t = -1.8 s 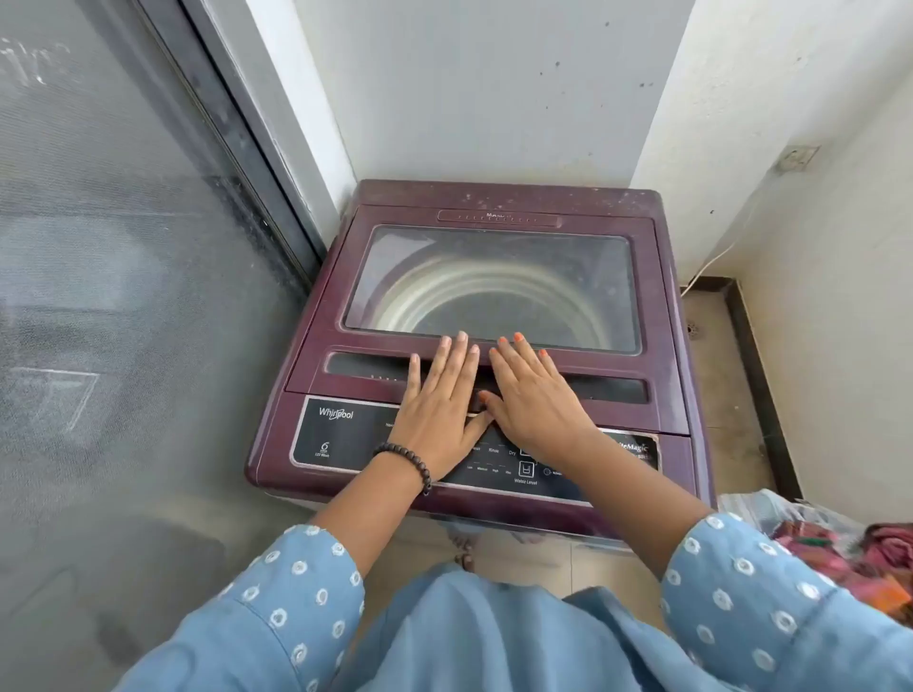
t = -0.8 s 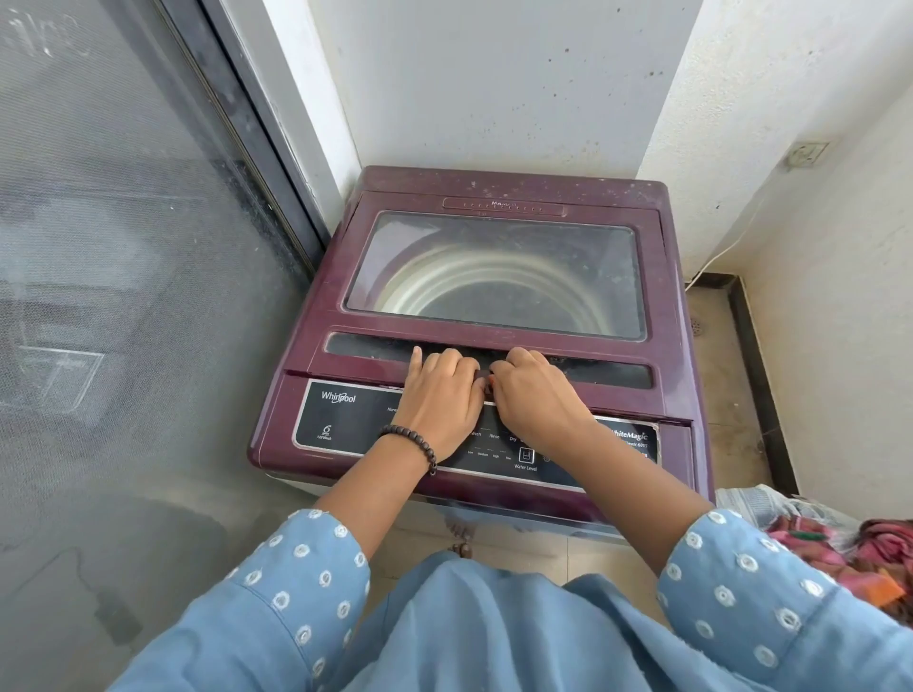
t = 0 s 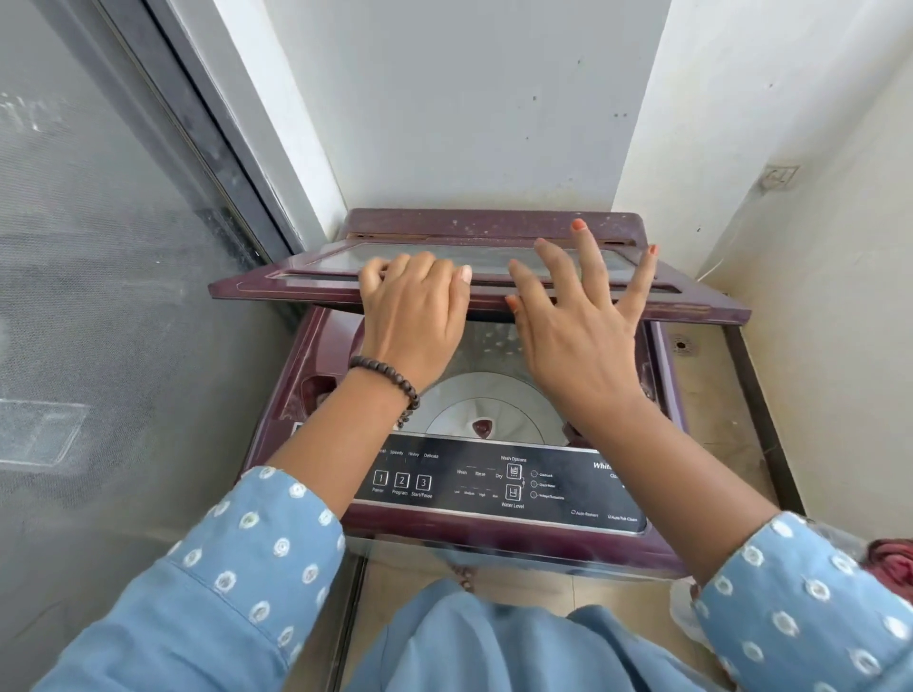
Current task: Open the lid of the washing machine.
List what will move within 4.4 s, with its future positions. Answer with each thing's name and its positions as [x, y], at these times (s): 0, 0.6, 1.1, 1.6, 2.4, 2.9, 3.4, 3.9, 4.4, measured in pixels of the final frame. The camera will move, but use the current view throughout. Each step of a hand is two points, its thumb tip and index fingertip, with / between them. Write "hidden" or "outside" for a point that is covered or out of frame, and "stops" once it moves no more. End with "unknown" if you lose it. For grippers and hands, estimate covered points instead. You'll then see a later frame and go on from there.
maroon washing machine lid with glass window: [482, 267] [484, 240] [481, 190] [482, 163] stops
left hand: [451, 261]/[444, 296] [481, 204]/[461, 166] [467, 155]/[433, 68] [475, 61]/outside [462, 38]/outside [460, 35]/outside [465, 24]/outside [476, 22]/outside [477, 30]/outside
right hand: [523, 292]/[528, 272] [526, 211]/[535, 181] [533, 96]/[556, 42] [540, 48]/[553, 40] [529, 37]/outside [528, 22]/outside [529, 17]/outside [537, 22]/outside [533, 57]/outside

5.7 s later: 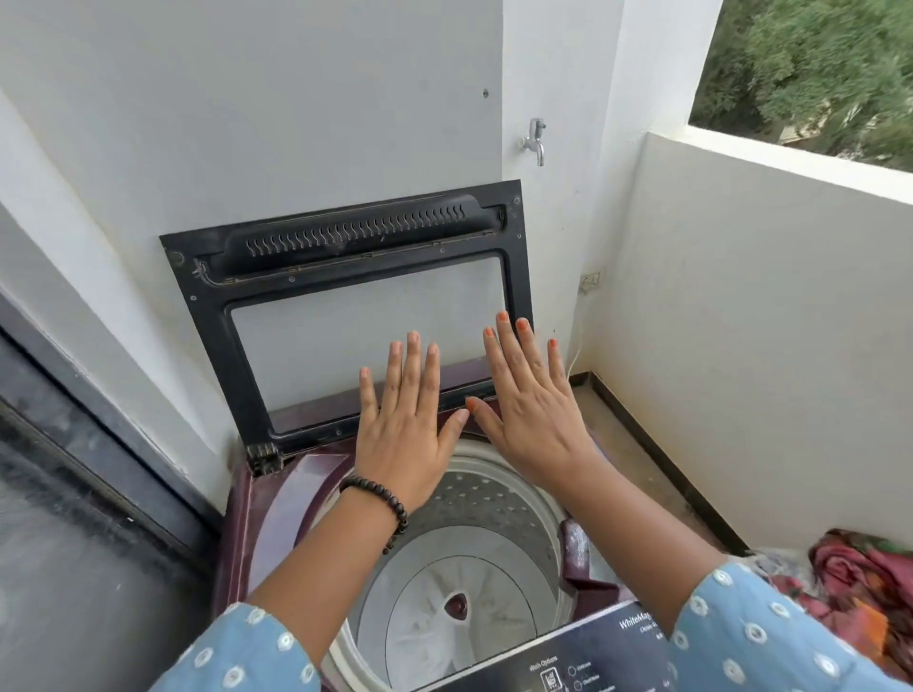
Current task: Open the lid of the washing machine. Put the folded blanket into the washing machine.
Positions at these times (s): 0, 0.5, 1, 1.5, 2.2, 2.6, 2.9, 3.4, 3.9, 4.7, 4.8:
brown and pink floral blanket: [859, 599] [859, 599] [859, 599] [859, 599] [859, 599] [859, 599] [859, 599] [859, 599] outside outside outside
left hand: [463, 406]/[428, 344] [549, 468]/[514, 405] [736, 541]/[687, 462] [896, 593]/[839, 505] [897, 583]/[873, 519] outside/[910, 563] outside outside/[885, 592] [896, 604]/[877, 559] outside/[899, 506] outside
right hand: [472, 395]/[493, 328] [559, 457]/[587, 396] [744, 527]/[769, 458] outside outside outside outside outside outside outside outside

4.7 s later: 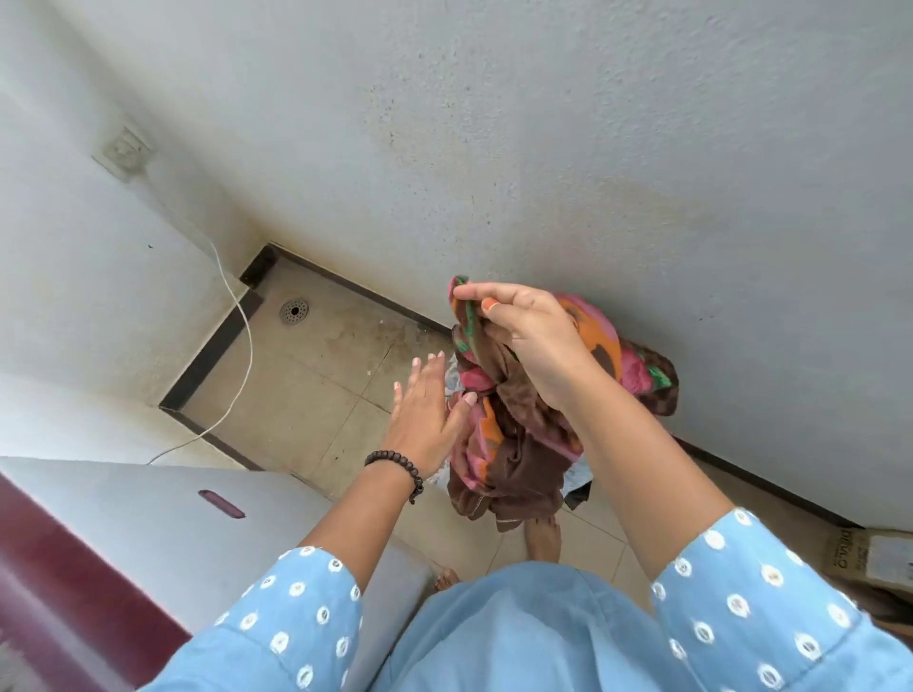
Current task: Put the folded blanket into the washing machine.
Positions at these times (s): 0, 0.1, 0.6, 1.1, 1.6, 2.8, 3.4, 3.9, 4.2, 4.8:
brown and pink floral blanket: [525, 414] [521, 412] [485, 415] [476, 401] [473, 361] [498, 405] [475, 406] [501, 430] [506, 416] [483, 447]
left hand: [469, 390]/[442, 351] [475, 386]/[458, 359] [384, 280]/[416, 317] [281, 211]/[358, 232] [484, 475]/[422, 390] [573, 288]/[414, 222] [264, 218]/[320, 248] [545, 419]/[540, 397] [557, 319]/[438, 184] [541, 285]/[610, 220]
right hand: [486, 308]/[454, 298] [465, 298]/[429, 288] [440, 337]/[459, 269] [468, 342]/[455, 320] [478, 79]/[482, 48] [625, 122]/[625, 189] [576, 276]/[564, 268] [632, 185]/[565, 159] [774, 310]/[700, 319] [605, 391]/[525, 350]

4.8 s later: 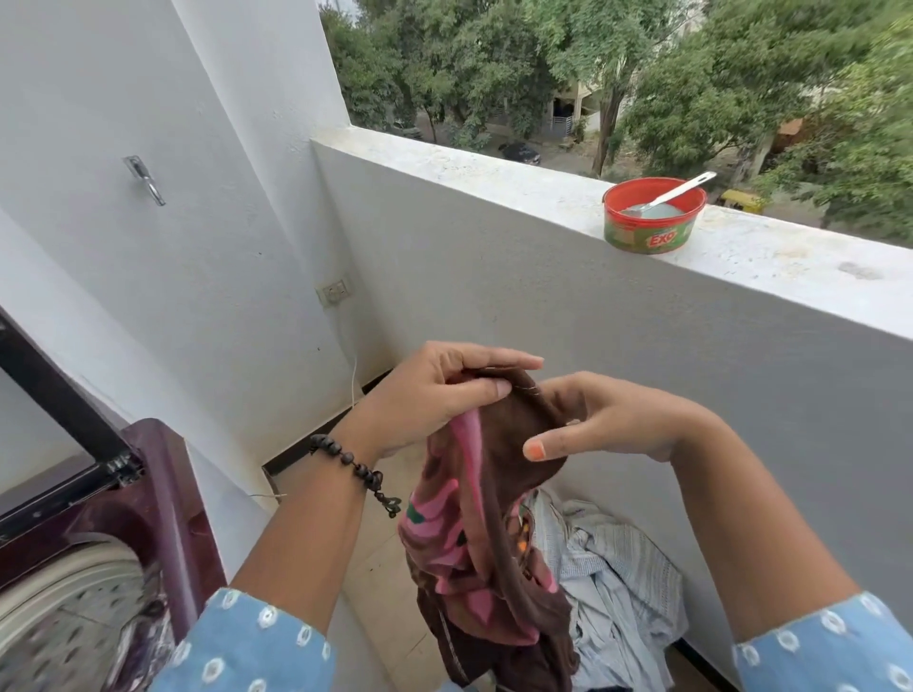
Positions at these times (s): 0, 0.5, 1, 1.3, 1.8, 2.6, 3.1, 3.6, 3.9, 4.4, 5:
brown and pink floral blanket: [482, 528] [494, 541] [456, 503] [434, 491] [467, 497] [475, 503] [419, 474] [446, 488] [474, 509] [439, 444] [444, 508]
left hand: [500, 386]/[534, 366] [511, 414]/[494, 336] [372, 248]/[404, 263] [122, 228]/[151, 221] [471, 401]/[465, 352] [489, 358]/[480, 360] unknown
right hand: [525, 449]/[496, 423] [495, 414]/[477, 390] [467, 463]/[469, 458] [512, 460]/[530, 468] [491, 342]/[476, 340] [480, 345]/[495, 355] [514, 496]/[507, 496] [570, 327]/[560, 339] [484, 310]/[479, 314] [558, 428]/[557, 427] [600, 334]/[570, 343]

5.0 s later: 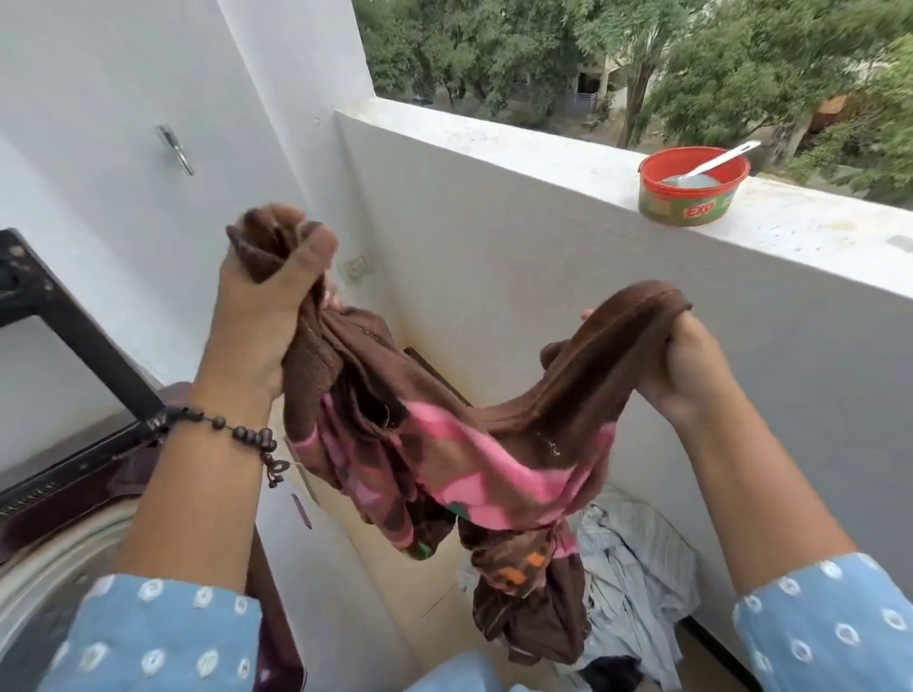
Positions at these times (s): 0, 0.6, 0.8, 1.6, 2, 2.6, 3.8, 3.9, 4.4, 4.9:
brown and pink floral blanket: [478, 464] [481, 456] [471, 456] [506, 449] [462, 417] [325, 405] [300, 397] [291, 382] [337, 304] [276, 307]
left hand: [350, 229]/[321, 235] [376, 382]/[370, 377] [329, 323]/[325, 319] [544, 315]/[513, 264] [389, 227]/[392, 234] [146, 187]/[162, 215] [241, 276]/[253, 246] [211, 253]/[217, 234] [198, 296]/[215, 234] [156, 214]/[160, 210]
right hand: [635, 303]/[603, 312] [690, 227]/[667, 233] [587, 339]/[548, 288] [526, 246]/[521, 210] [481, 352]/[510, 261] [360, 469]/[329, 411] [304, 456]/[351, 340] [316, 438]/[337, 359] [435, 250]/[418, 185] [340, 328]/[326, 267]

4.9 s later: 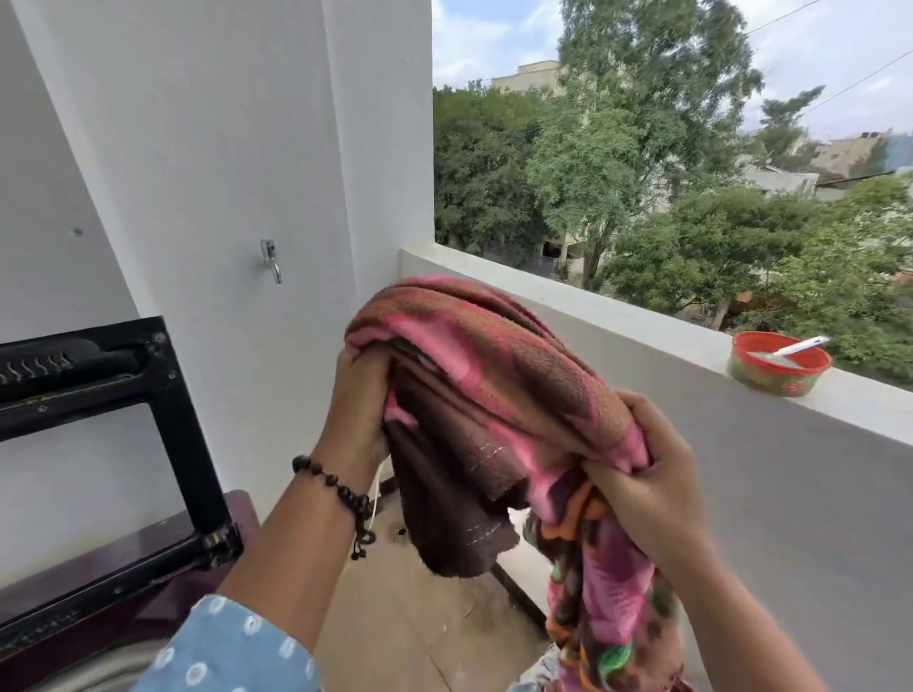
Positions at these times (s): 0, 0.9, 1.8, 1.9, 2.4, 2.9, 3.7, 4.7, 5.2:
brown and pink floral blanket: [521, 435] [546, 448] [510, 418] [495, 393] [519, 406] [560, 476] [586, 496] [589, 433] [592, 384]
left hand: [409, 336]/[414, 333] [449, 414]/[424, 380] [442, 335]/[423, 304] [398, 304]/[394, 298] [452, 400]/[420, 363] [524, 515]/[423, 323] [583, 428]/[551, 335] [526, 359]/[482, 277] [456, 278]/[430, 262]
right hand: [585, 462]/[584, 405] [591, 433]/[603, 374] [579, 531]/[591, 400] [570, 541]/[587, 415] [616, 453]/[578, 434] [584, 450]/[590, 368] [661, 490]/[616, 359] [729, 413]/[706, 362] [782, 427]/[657, 375]

